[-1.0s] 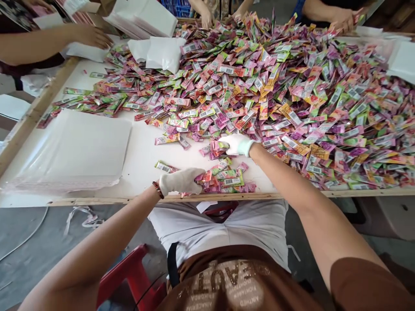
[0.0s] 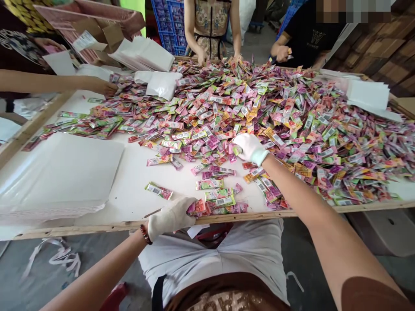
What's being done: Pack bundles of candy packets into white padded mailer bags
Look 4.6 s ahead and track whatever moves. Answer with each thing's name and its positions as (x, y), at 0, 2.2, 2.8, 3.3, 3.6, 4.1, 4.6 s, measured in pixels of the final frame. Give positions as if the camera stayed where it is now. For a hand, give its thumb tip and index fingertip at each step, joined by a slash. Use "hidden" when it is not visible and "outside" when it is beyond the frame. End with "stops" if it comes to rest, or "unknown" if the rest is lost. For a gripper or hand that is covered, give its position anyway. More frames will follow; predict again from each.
white padded mailer bag: (63, 175) (64, 174) (162, 183) (154, 192) (156, 182) (159, 180) (155, 182)
bundle of colorful candy packets: (198, 208) (180, 189) (187, 185) (191, 183) (190, 186) (188, 190) (194, 182)
left hand: (193, 219)/(197, 209) (75, 206)/(84, 194) (190, 191)/(191, 191) (183, 186)/(185, 193) (190, 180)/(191, 184) (184, 185)/(184, 189) (184, 183)/(186, 187)
right hand: (237, 155)/(234, 148) (176, 188)/(178, 194) unknown

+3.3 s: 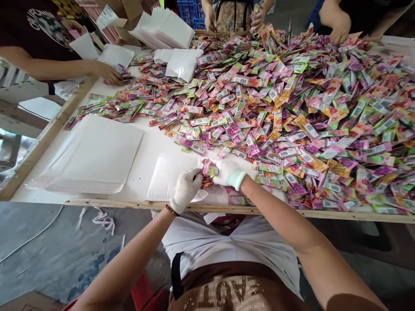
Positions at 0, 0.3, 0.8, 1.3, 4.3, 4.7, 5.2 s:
white padded mailer bag: (174, 177) (176, 167) (179, 165) (175, 167) (226, 195) (223, 185) (222, 186)
few green candy packets: hidden hidden hidden hidden (271, 180) (269, 179) (264, 219)
pink adhesive backing strip: hidden hidden hidden hidden (238, 235) (250, 218) (249, 218)
left hand: (201, 173)/(202, 180) (208, 167)/(209, 171) (202, 172)/(202, 175) (202, 170)/(204, 174) (220, 190)/(219, 192) (235, 208)/(233, 205) (234, 206)/(234, 203)
right hand: (214, 179)/(215, 172) (210, 184)/(210, 176) (207, 174)/(212, 168) (221, 174)/(216, 168) (283, 185)/(279, 179) (281, 186)/(278, 182) (266, 215)/(269, 227)

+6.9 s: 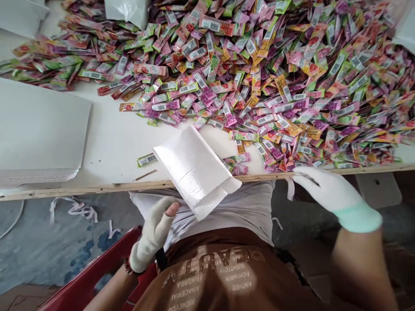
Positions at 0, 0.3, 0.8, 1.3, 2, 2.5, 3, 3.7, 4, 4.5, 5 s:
white padded mailer bag: (195, 171) (188, 174) (189, 174) (184, 160) outside outside stops
bundle of colorful candy packets: hidden hidden hidden hidden hidden hidden hidden hidden (193, 135) (178, 123) (179, 124)
left hand: (178, 205)/(180, 211) (179, 215)/(178, 221) (169, 210)/(185, 203) (169, 186)/(158, 198) outside (200, 133)/(198, 120) (172, 116)/(176, 119) unknown
right hand: (292, 174)/(290, 171) (217, 180)/(195, 179) (218, 185)/(209, 190) (208, 164)/(213, 170) (206, 81)/(195, 72) (205, 138)/(207, 123) (202, 112)/(209, 125) (227, 117)/(226, 113) (221, 155)/(226, 147) (250, 140)/(243, 131) (216, 144)/(211, 142)

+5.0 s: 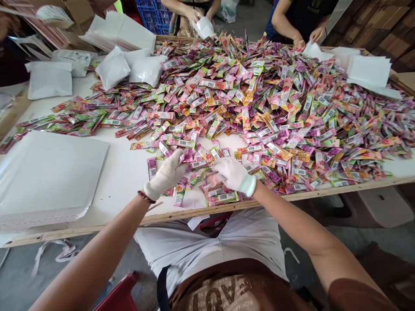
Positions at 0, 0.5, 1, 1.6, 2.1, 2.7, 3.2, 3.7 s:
bundle of colorful candy packets: (187, 157) (198, 161) (197, 165) (199, 162) (195, 161) (217, 177) (210, 163) (210, 165)
left hand: (187, 163)/(187, 159) (197, 166)/(195, 163) (199, 176)/(194, 171) (202, 169)/(199, 165) (200, 168)/(196, 164) (218, 183)/(217, 178) (203, 166)/(213, 157) (206, 169)/(210, 162)
right hand: (220, 173)/(215, 171) (202, 154)/(205, 150) (215, 167)/(217, 160) (236, 172)/(231, 164) (242, 171)/(238, 168) (237, 161)/(236, 154) (257, 169)/(243, 164) (248, 153)/(247, 152)

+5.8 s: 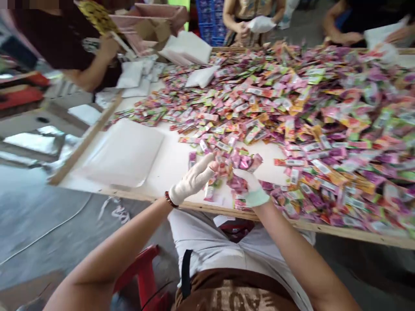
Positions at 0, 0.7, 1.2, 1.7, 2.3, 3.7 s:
white padded mailer bag: (124, 153) (176, 147) (212, 165) (210, 161) (210, 160) (224, 157)
bundle of colorful candy packets: (230, 175) (262, 182) (236, 188) (235, 185) (242, 180) (253, 146)
left hand: (212, 167)/(214, 155) (180, 171)/(183, 161) (233, 175)/(235, 180) (233, 173)/(235, 177) (241, 169)/(241, 169) (231, 140)/(217, 152)

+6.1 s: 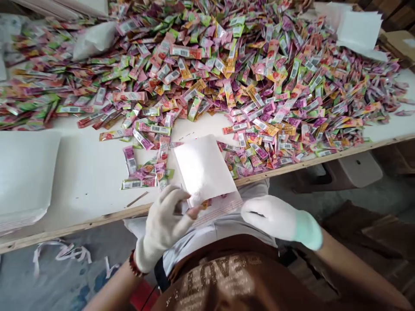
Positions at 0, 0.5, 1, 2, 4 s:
white padded mailer bag: (204, 177) (197, 176) (194, 154) (193, 190) hidden
pink adhesive backing strip: (217, 213) (232, 188) (211, 219) (277, 231) hidden
left hand: (199, 205)/(193, 204) (215, 214)/(215, 223) (203, 219)/(201, 235) (165, 220)/(168, 226) (161, 135)/(154, 125)
right hand: (243, 216)/(242, 223) (207, 205)/(207, 192) (149, 196)/(141, 179) (260, 202)/(255, 203) unknown

